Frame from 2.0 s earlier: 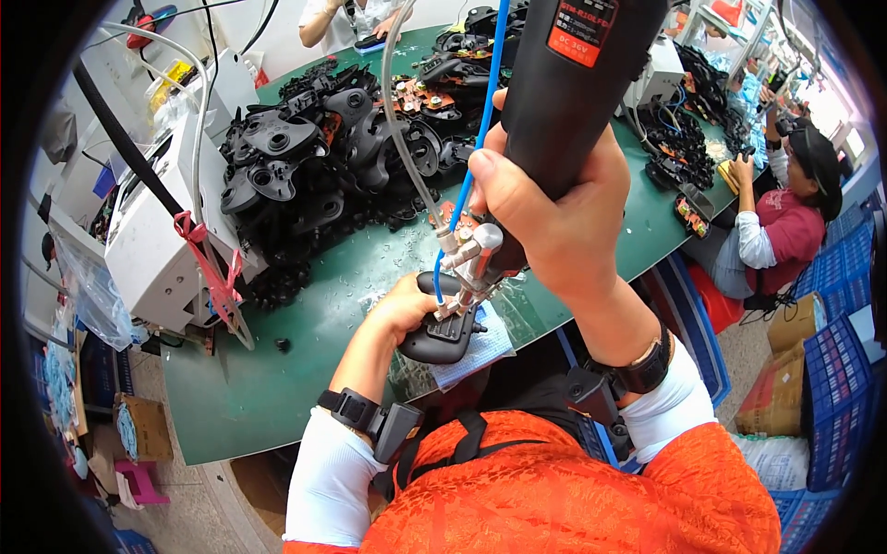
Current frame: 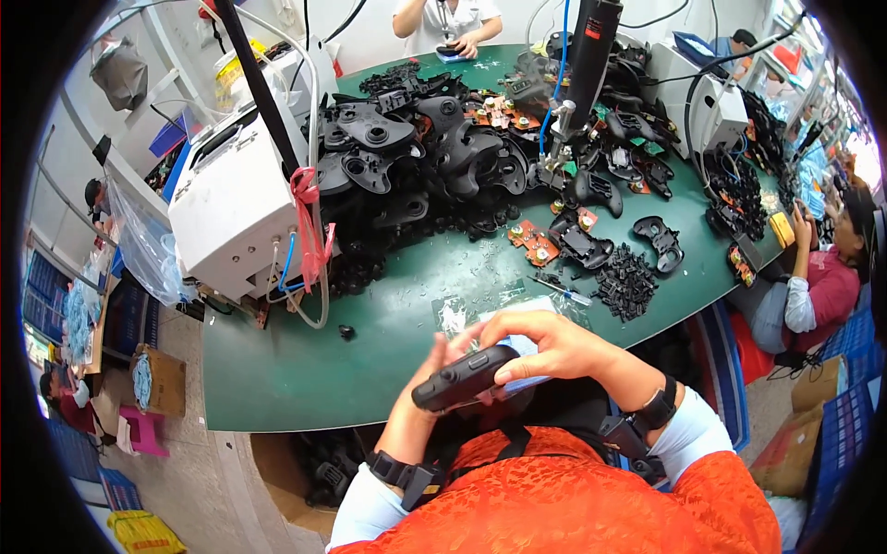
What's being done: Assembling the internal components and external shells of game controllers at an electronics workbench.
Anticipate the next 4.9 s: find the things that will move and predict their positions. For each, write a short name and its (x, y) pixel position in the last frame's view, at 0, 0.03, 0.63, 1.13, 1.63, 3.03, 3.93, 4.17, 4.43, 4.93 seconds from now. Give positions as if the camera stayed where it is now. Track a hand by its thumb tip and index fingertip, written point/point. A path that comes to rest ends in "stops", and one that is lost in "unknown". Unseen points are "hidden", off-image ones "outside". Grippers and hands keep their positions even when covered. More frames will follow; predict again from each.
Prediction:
assembled black game controller: (464, 377) (467, 372) (477, 359) (481, 359) (476, 369) hidden hidden hidden hidden hidden
black controller back shell: (581, 241) (581, 241) (581, 241) (581, 241) (581, 241) (581, 241) (580, 243) (564, 277) (552, 298) (542, 304)
orange and green circuit board: (532, 242) (532, 242) (532, 242) (532, 242) (532, 242) (532, 242) (528, 251) (518, 276) (504, 297) (496, 312)
left hand: (434, 350)/(492, 348) (422, 343)/(479, 332) (450, 368)/(455, 343) (473, 366)/(453, 337) (471, 387)/(446, 353) (346, 472)/(336, 458) (500, 362)/(498, 353) (489, 348)/(480, 325) (489, 312)/(502, 274) (479, 327)/(495, 300)
right hand: (499, 384)/(487, 358) (500, 380)/(494, 353) (500, 368)/(493, 326) (493, 369)/(498, 330) (490, 382)/(496, 344) (508, 318)/(499, 294) (594, 273)/(590, 261) (586, 302)/(585, 284) (573, 332)/(572, 317) (566, 344)/(563, 333)

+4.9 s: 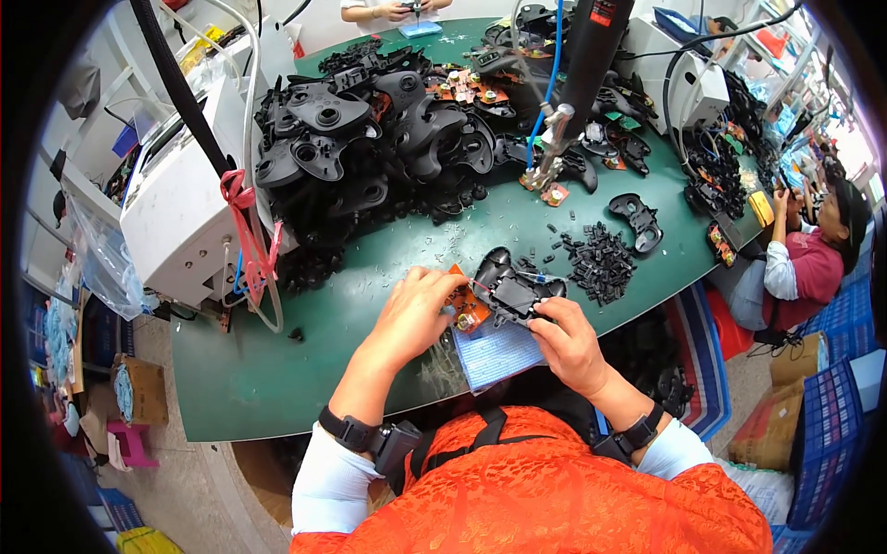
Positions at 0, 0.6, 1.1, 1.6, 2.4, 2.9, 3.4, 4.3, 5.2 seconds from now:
black controller back shell: (514, 292) (502, 313) (477, 327) (491, 330) (511, 345) (496, 319) (491, 332) (486, 349) (480, 320)
orange and green circuit board: (464, 303) (457, 346) (429, 341) (459, 328) (483, 310) (508, 297) (488, 311) (487, 331) (467, 329)
left hand: (447, 317)/(463, 288) (432, 349)/(452, 317) (422, 340)/(430, 308) (457, 298)/(439, 293) (459, 337)/(444, 313) (488, 360)/(487, 337) (484, 366)/(480, 350) (462, 338)/(466, 327) (447, 337)/(446, 325)
right hand: (541, 333)/(537, 323) (531, 353)/(526, 341) (505, 372)/(497, 355) (501, 377)/(494, 361) (495, 332)/(494, 292) (517, 287)/(521, 304) (517, 316)/(516, 307) (518, 318)/(510, 304) (506, 363)/(515, 341)

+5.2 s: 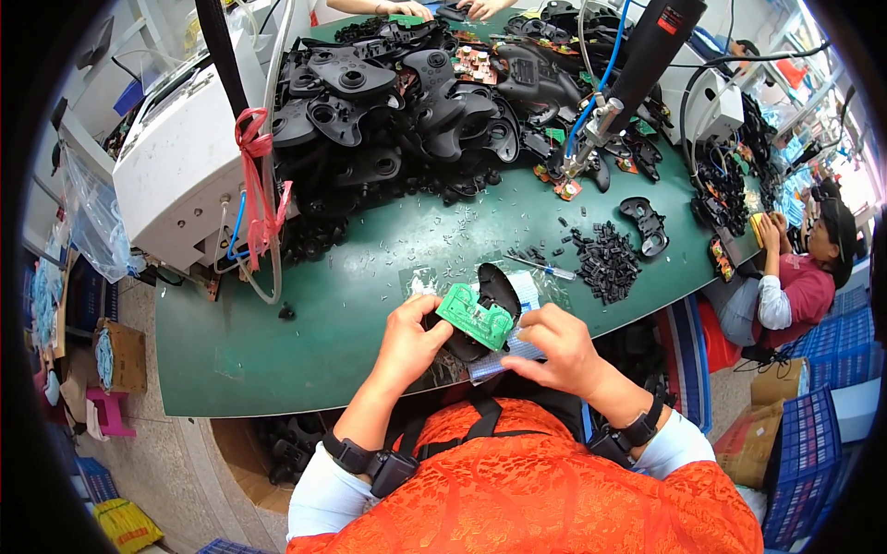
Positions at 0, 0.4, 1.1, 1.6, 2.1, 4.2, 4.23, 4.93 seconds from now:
black controller back shell: (485, 307) (468, 341) (470, 337) (472, 341) (514, 298) (484, 302) (483, 302) (475, 308)
orange and green circuit board: (475, 316) (482, 328) (500, 350) (494, 330) (509, 324) (502, 330) (505, 329) (508, 314)
left hand: (449, 323)/(449, 310) (455, 327)/(454, 317) (472, 324)/(476, 312) (475, 328)/(483, 311) (471, 292)/(464, 269) (479, 336)/(476, 320) (479, 337)/(475, 321) (477, 335)/(470, 327)
right hand: (510, 353)/(522, 332) (480, 338)/(478, 292) (516, 351)/(500, 328) (499, 354)/(487, 344) (526, 364)/(509, 348) (526, 368)/(514, 352) (526, 368)/(515, 353) (525, 354)/(521, 342)

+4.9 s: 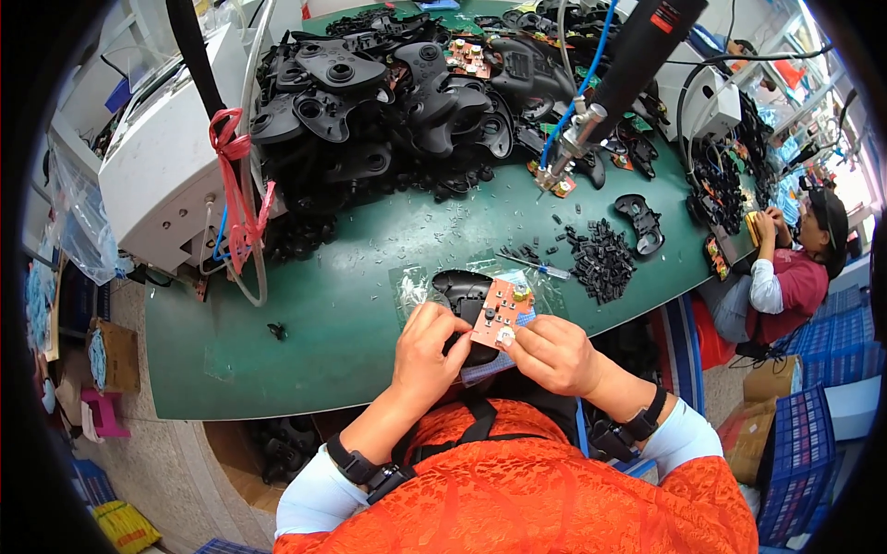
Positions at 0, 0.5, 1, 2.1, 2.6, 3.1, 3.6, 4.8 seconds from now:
black controller back shell: (467, 307) (461, 309) (460, 325) (462, 335) (467, 333) stops
orange and green circuit board: (500, 314) (489, 310) (483, 315) (491, 325) (487, 321) (488, 324) (493, 320) (480, 322)
left hand: (469, 336)/(462, 327) (469, 369)/(469, 358) (451, 329)/(436, 298) (460, 297)/(460, 282) (467, 359)/(449, 340) (481, 374)/(463, 342) (456, 329)/(433, 287) (468, 328)/(427, 282)
right hand: (518, 356)/(514, 343) (507, 358)/(501, 343) (503, 318)/(496, 284) (513, 358)/(488, 291) (512, 350)/(482, 290) (515, 354)/(481, 294) (521, 349)/(486, 290) (518, 347)/(520, 312)

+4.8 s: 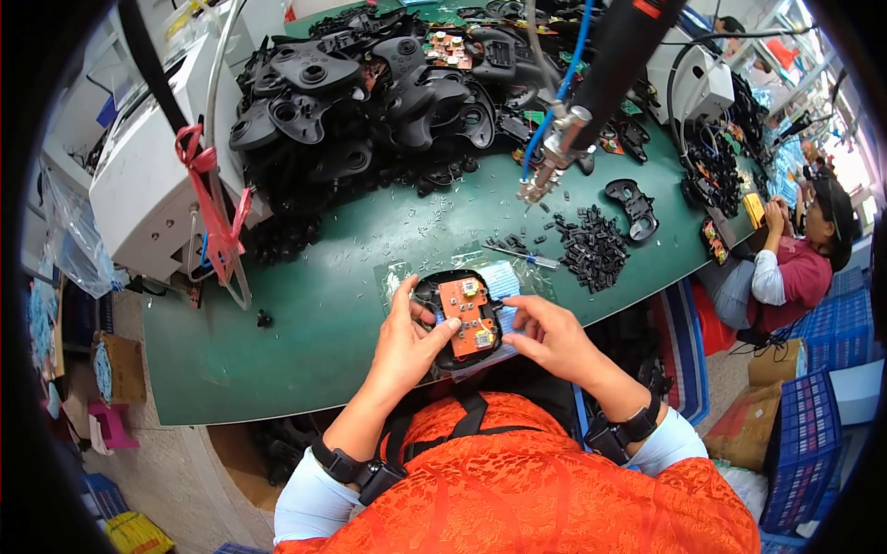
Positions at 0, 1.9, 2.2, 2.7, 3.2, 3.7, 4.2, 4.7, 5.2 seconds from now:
black controller back shell: (455, 321) (472, 334) (468, 334) (470, 333) (476, 336) (479, 335) (490, 322) stops
orange and green circuit board: (468, 316) (466, 320) (458, 326) (460, 329) (463, 335) (470, 338) (480, 327) stops
left hand: (455, 323)/(414, 278) (454, 337)/(456, 306) (451, 352)/(435, 328) (452, 342)/(463, 310) (476, 366)/(470, 319) (478, 380)/(467, 339) (485, 366)/(479, 328) stops
right hand: (508, 341)/(508, 304) (560, 239)/(563, 229) (545, 211)/(548, 208) (550, 295)/(554, 289) (528, 335)/(529, 320) (532, 326)/(536, 313) (510, 321)/(509, 317) stops

